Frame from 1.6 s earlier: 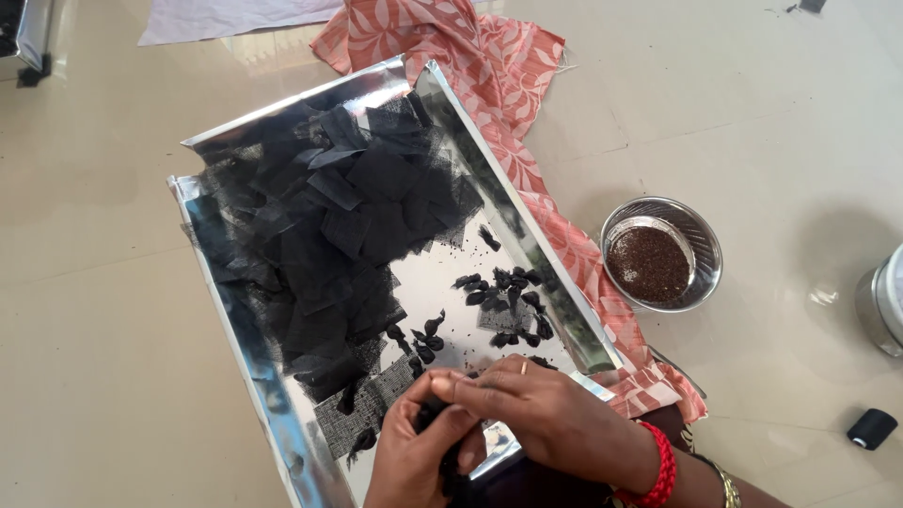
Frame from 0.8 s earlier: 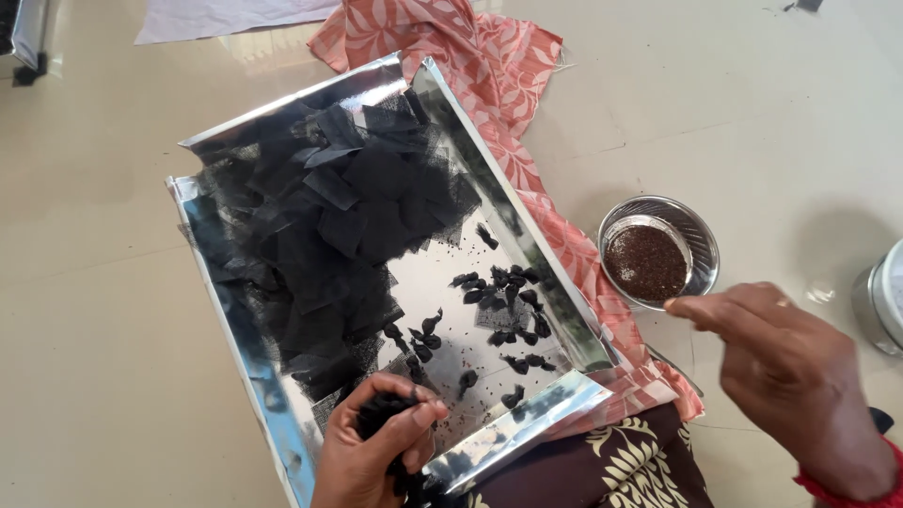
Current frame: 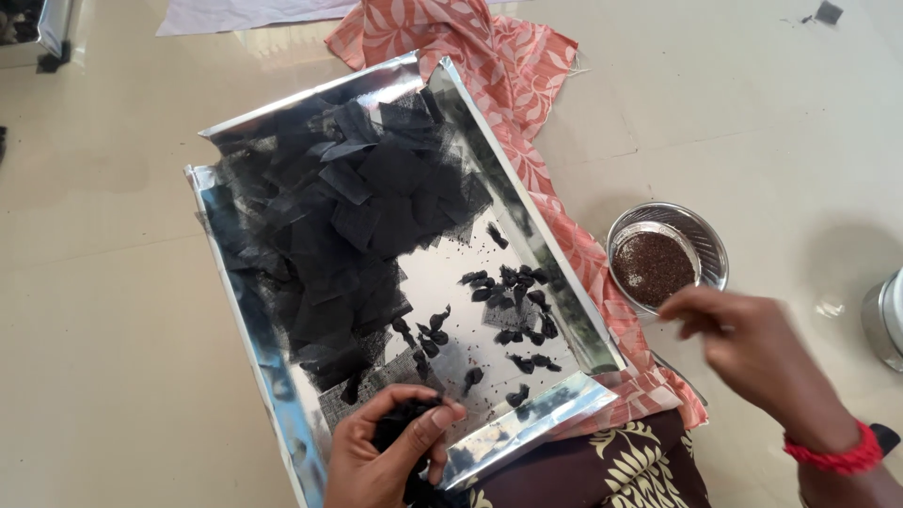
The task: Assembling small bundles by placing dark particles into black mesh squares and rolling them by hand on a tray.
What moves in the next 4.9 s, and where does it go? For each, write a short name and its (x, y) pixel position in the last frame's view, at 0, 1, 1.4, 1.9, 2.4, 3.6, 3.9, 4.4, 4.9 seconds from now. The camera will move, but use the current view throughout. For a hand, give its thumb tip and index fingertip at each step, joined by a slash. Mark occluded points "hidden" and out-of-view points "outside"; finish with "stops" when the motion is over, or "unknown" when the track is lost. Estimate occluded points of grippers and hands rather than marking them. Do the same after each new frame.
garland of black mesh bundles: (409, 440) (442, 441) (453, 442) (451, 445) (443, 440) (462, 488) (448, 471) (493, 492) (503, 502)
left hand: (439, 410)/(439, 402) (481, 426)/(473, 417) (484, 424)/(490, 408) (482, 415)/(481, 411) (460, 400)/(475, 388) (486, 495)/(491, 478) (489, 463)/(480, 450) (512, 492)/(520, 483) (522, 502)/(526, 489)
right hand: (715, 326)/(674, 304) (540, 443)/(528, 452) (524, 400)/(480, 346) (532, 398)/(493, 345) (509, 431)/(453, 403) (760, 398)/(749, 402) (748, 427)/(760, 422) (669, 351)/(642, 317) (493, 397)/(469, 375)

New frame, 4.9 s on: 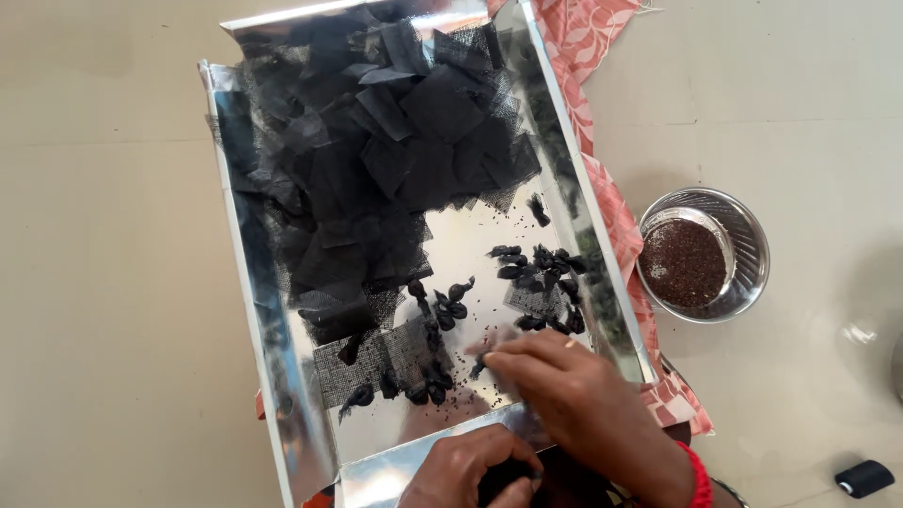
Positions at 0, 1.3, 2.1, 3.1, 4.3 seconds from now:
garland of black mesh bundles: (502, 483) (460, 441) (436, 470) (441, 473) (427, 456)
small black mesh bundle: (480, 364) (509, 352) (482, 405) (472, 409) hidden
left hand: (523, 487)/(527, 473) (497, 440)/(498, 439) (473, 413)/(481, 402) (454, 400)/(461, 401) (411, 372)/(472, 366)
right hand: (513, 382)/(492, 356) (529, 346)/(509, 332) (499, 405)/(495, 398) (492, 422)/(482, 401) (483, 404)/(475, 387)

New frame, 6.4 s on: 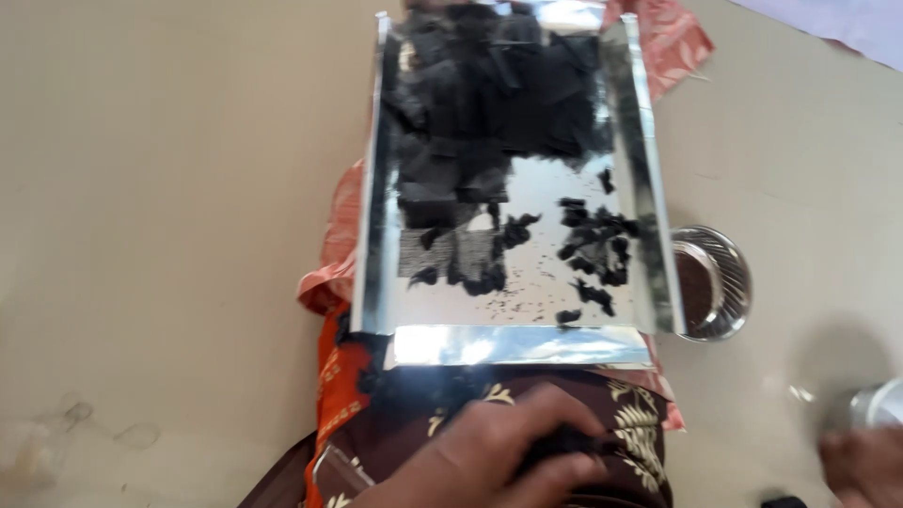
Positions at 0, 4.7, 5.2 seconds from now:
garland of black mesh bundles: (543, 452) (611, 423) (674, 475)
left hand: (587, 476)/(587, 436) (561, 465)/(551, 430) outside/(771, 482)

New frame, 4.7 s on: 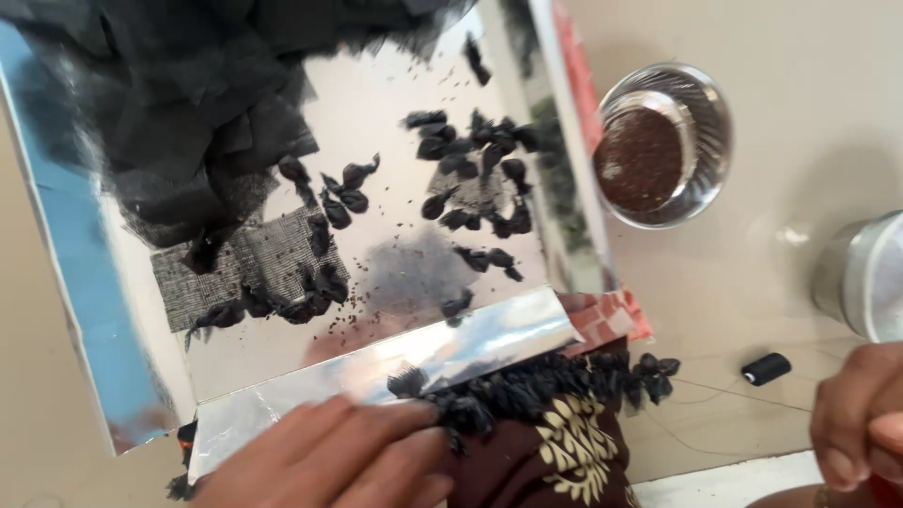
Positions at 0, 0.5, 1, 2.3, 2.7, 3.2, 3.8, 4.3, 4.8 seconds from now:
garland of black mesh bundles: (529, 392) outside (431, 501) (361, 376) (368, 397) (429, 411) stops
small black mesh bundle: (353, 200) (353, 200) (353, 200) (353, 200) (409, 228) (428, 248) (449, 272) (468, 286) (477, 286)
left hand: (447, 483)/(434, 437) outside outside/(480, 504) (491, 420)/(486, 392) (505, 410)/(502, 392) (402, 300)/(411, 258) (441, 285)/(444, 269) (449, 288)/(457, 271) (464, 298)/(467, 281)

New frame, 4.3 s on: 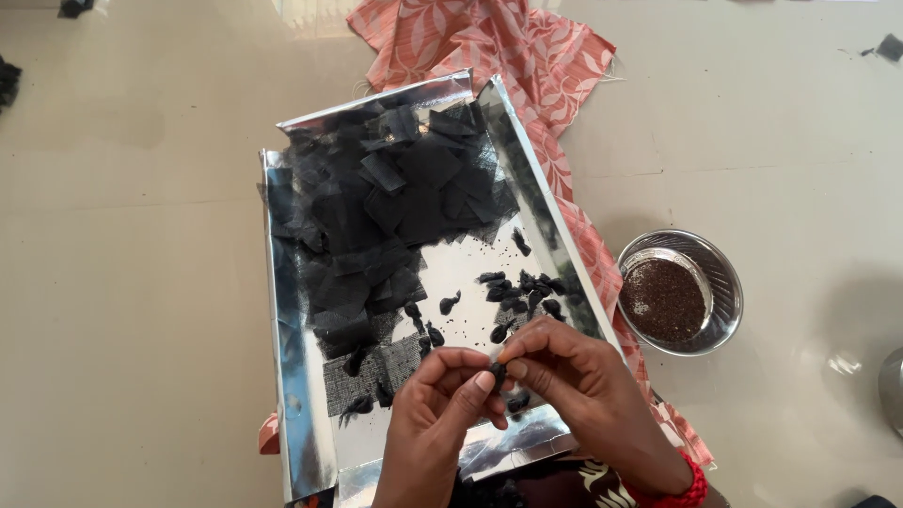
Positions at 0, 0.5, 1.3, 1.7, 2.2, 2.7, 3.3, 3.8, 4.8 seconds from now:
small black mesh bundle: (498, 373) (491, 381) (460, 466) (453, 477) (464, 487) (448, 474) (471, 470) (465, 456) (477, 443)
left hand: (485, 375)/(490, 364) (496, 382)/(498, 371) (488, 393)/(494, 378) (480, 389)/(490, 380) (494, 400)/(506, 380) (466, 380)/(487, 373) (487, 392)/(502, 380) (475, 378)/(495, 369) (488, 383)/(491, 374)
right hand: (515, 370)/(505, 365) (517, 375)/(505, 367) (514, 397)/(511, 381) (516, 392)/(510, 373) (510, 395)/(514, 382) (517, 386)/(516, 384) (519, 391)/(510, 373) (522, 399)/(520, 379) (523, 391)/(514, 379)

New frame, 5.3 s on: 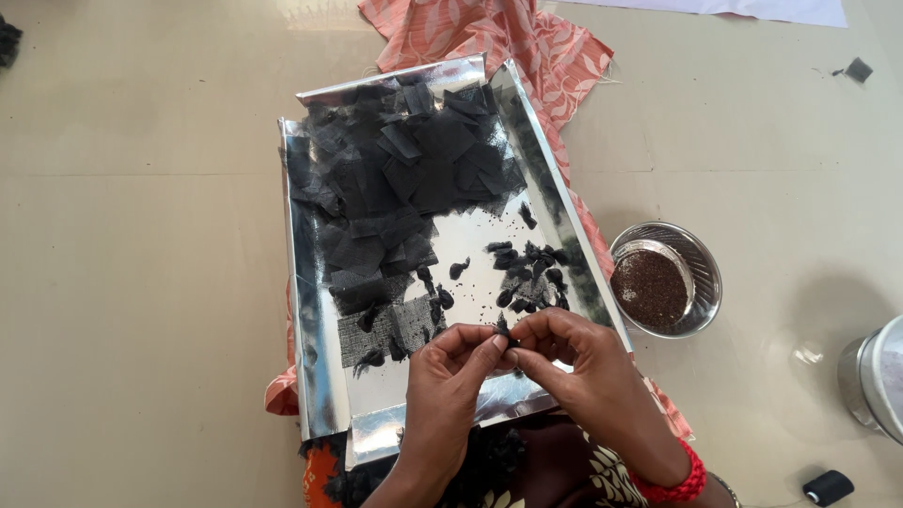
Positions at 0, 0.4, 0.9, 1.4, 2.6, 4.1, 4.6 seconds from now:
small black mesh bundle: (505, 337) (509, 336) (512, 343) (505, 341) (506, 337) (522, 337) (522, 353)
right hand: (516, 354)/(513, 340) (514, 349)/(515, 333) (525, 343)/(519, 333) (521, 350)/(513, 333) (631, 287)/(622, 284) (536, 354)/(528, 324) (535, 363)/(515, 339)

